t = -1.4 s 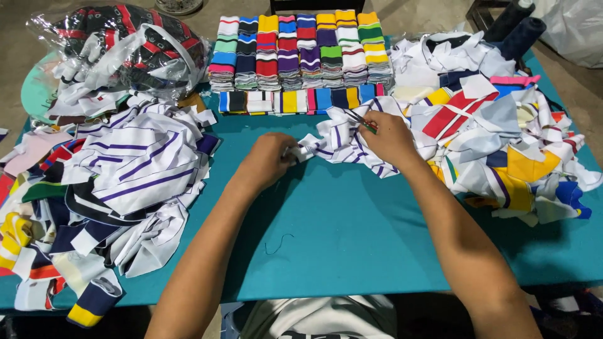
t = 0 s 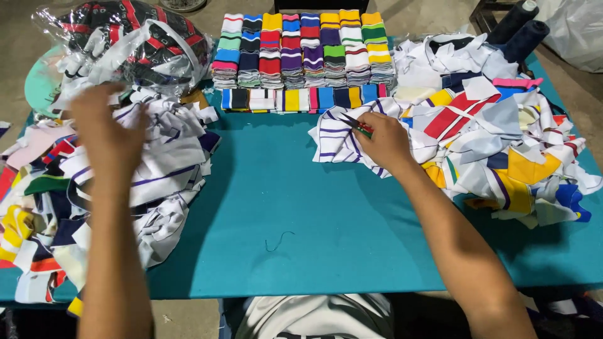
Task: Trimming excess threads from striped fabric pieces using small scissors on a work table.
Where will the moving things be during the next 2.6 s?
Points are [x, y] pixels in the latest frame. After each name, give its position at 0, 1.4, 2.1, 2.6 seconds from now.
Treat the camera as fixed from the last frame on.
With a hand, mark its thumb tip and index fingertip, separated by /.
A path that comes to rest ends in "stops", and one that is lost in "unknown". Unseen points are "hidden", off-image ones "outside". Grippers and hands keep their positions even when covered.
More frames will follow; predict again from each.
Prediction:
small thread snips: [356, 124] [373, 84] [435, 43] [411, 59]
white fabric piece with purple stripes: [353, 139] [334, 129] [337, 117] [368, 143]
left hand: [142, 107]/[125, 83] [295, 100]/[296, 99] [266, 63]/[271, 75] [319, 122]/[323, 74]
right hand: [358, 133]/[357, 124] [347, 132]/[351, 115] [401, 71]/[419, 76] [385, 91]/[376, 80]

